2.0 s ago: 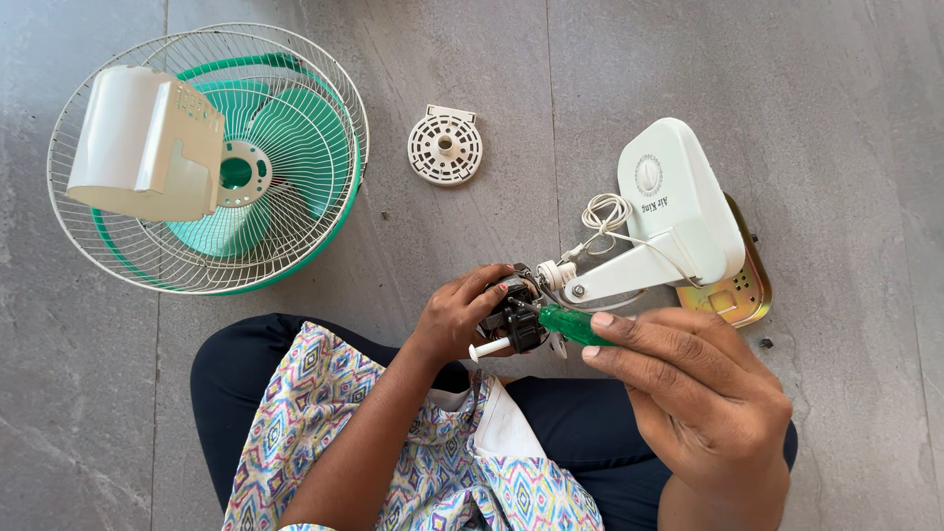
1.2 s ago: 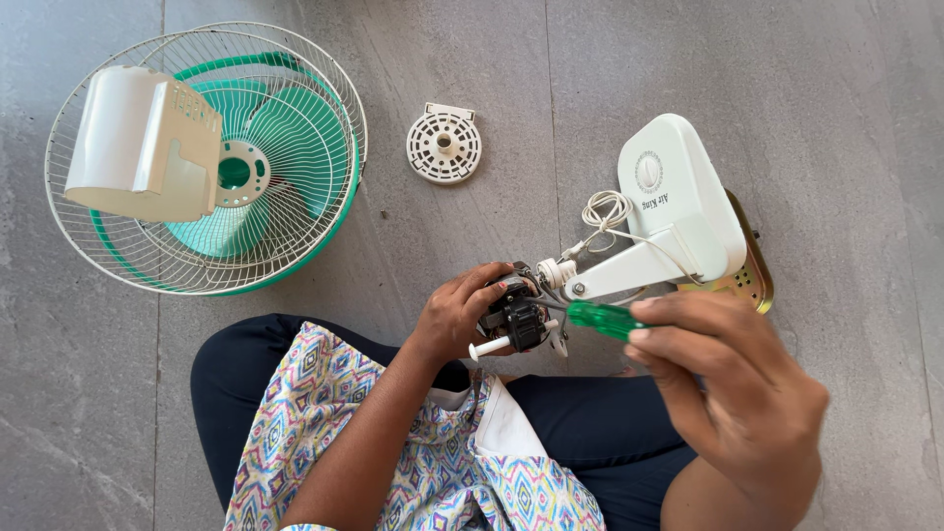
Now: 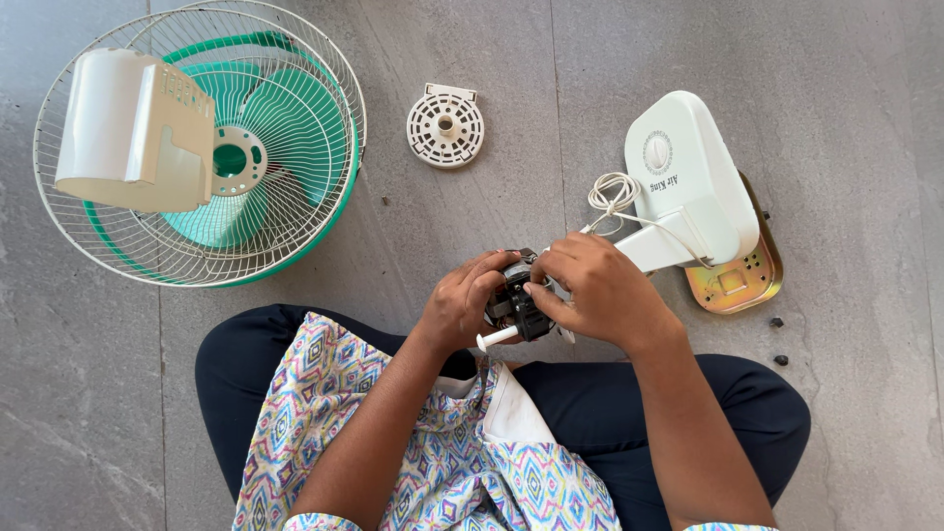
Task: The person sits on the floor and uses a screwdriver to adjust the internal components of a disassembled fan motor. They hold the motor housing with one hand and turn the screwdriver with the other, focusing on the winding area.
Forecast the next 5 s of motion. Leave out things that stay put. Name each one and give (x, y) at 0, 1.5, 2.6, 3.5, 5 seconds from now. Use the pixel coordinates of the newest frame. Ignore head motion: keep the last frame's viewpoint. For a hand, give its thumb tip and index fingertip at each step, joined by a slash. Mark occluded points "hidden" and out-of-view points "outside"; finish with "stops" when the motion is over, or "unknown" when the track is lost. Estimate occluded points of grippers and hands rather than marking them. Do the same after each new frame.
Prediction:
green-handled screwdriver: hidden (631, 338) (643, 325) (601, 385) (637, 402)
black fan motor with white knob: (519, 301) (523, 302) (510, 259) (502, 255) (506, 266)
white fan base with arm and cord: (684, 189) (684, 189) (684, 189) (695, 215) (686, 210)
left hand: (532, 321)/(502, 279) (529, 320)/(502, 284) (521, 300)/(495, 220) (515, 293)/(483, 215) (514, 293)/(468, 228)
right hand: (532, 291)/(543, 281) (548, 267)/(568, 259) (605, 248)/(608, 247) (487, 364)/(491, 355) (469, 312)/(541, 237)

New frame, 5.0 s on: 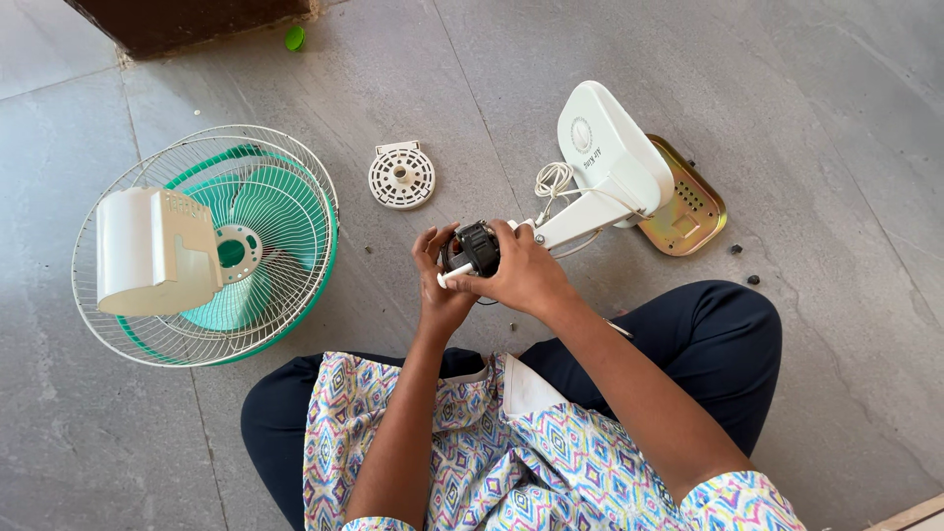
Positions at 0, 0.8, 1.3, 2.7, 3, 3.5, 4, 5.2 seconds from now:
green-handled screwdriver: (618, 329) (590, 312) (570, 319) (639, 217) (630, 190) (645, 132) (633, 157) (607, 253)
black fan motor with white knob: (475, 249) (469, 247) hidden (557, 317) (555, 303) (555, 246) (547, 264) (544, 259)
white fan base with arm and cord: (608, 162) (609, 157) (585, 165) (422, 205) (391, 235) (377, 230) (360, 266) (355, 260)
left hand: (491, 273)/(434, 226) (482, 175)/(456, 114) (589, 169)/(629, 134) (410, 222)/(373, 197) (391, 252)/(351, 230) (378, 248)/(334, 218) (536, 301)/(506, 216) (541, 298)/(508, 259)
right hand: (452, 292)/(498, 219) (462, 280)/(489, 225) (464, 286)/(465, 269) (602, 325)/(534, 320) (576, 297)/(537, 312) (577, 216)/(529, 252) (568, 235)/(525, 263) (570, 274)/(561, 236)

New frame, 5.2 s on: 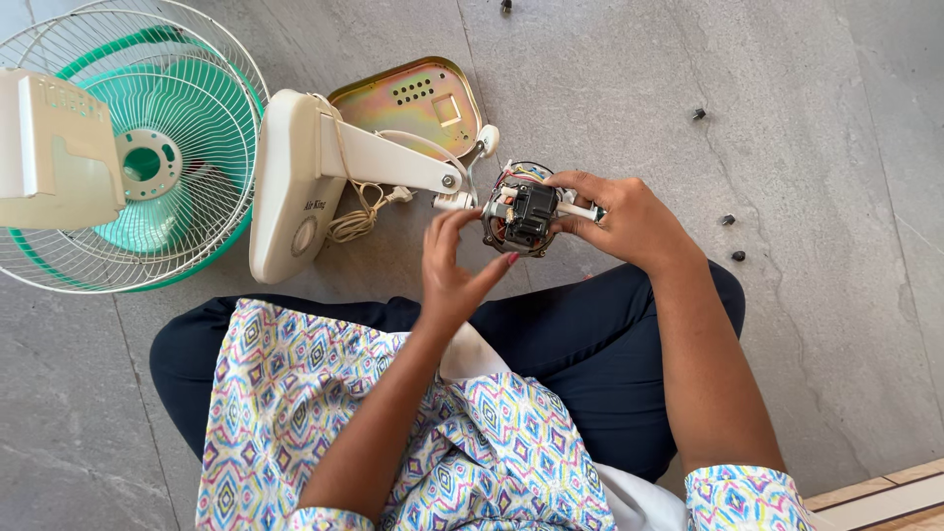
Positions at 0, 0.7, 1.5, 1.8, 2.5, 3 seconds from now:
black fan motor with white knob: (524, 211) (521, 212) (520, 217) (512, 225) stops
left hand: (513, 257)/(480, 206) (518, 253)/(502, 232) (522, 264)/(495, 226) (516, 274)/(492, 238) (505, 279)/(485, 250) (511, 284)/(490, 252)
right hand: (551, 233)/(547, 185) (559, 219)/(541, 178) (555, 232)/(542, 189) (549, 232)/(544, 199) (554, 244)/(547, 222) (557, 241)/(548, 219)

